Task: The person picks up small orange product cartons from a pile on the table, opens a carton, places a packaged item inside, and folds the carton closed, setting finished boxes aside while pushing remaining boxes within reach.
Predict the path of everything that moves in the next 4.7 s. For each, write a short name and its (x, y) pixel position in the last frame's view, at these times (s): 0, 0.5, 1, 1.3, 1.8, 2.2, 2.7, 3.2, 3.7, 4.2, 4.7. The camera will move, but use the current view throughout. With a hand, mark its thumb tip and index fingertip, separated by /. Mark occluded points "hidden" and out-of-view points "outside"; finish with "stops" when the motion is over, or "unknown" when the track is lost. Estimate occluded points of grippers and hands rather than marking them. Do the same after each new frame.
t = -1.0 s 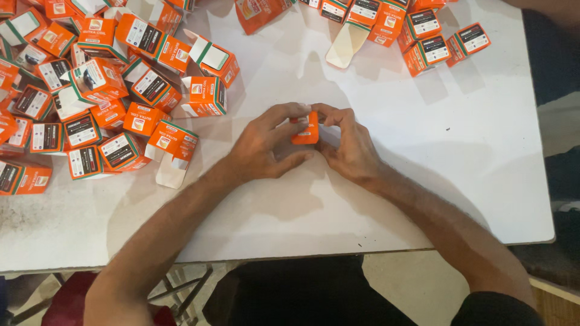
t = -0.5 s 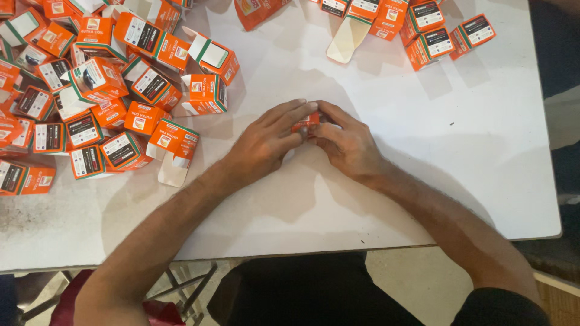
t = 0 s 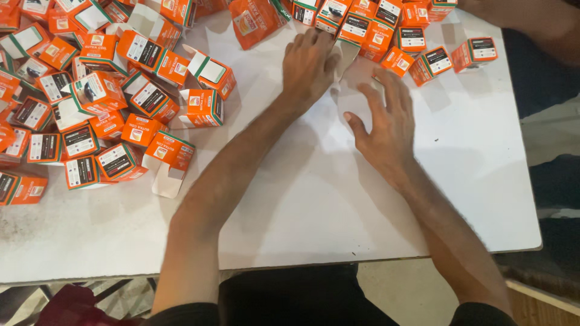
small orange carton: (397, 62) (397, 62) (397, 62) (397, 62) (397, 62) (397, 62) (397, 62) (397, 62) (397, 62) (397, 62) (389, 50)
small orange carton: (353, 32) (335, 110) (327, 117) (322, 129) (322, 137) (316, 132) (310, 136) (312, 135) (313, 136) (335, 104) (481, 47)
orange and green plastic packet: (256, 20) (256, 20) (273, 14) (304, 91) (314, 140) (312, 129) (308, 133) hidden hidden hidden hidden
left hand: (330, 56)/(332, 38) (304, 100)/(314, 92) (282, 33)/(280, 1) (297, 105)/(299, 78) (313, 151)/(318, 131) (313, 131)/(302, 106) (298, 128)/(305, 126) (306, 142)/(316, 126) (307, 154)/(310, 143) (304, 108)/(309, 90) (366, 76)/(373, 47)
right hand: (350, 115)/(363, 83) (351, 119)/(349, 81) (324, 139)/(334, 102) (329, 148)/(322, 123) (311, 165)/(310, 128) (312, 158)/(320, 122) (310, 156)/(313, 125) (313, 153)/(325, 133) (313, 152)/(329, 130) (327, 120)/(340, 91) (384, 88)/(411, 50)

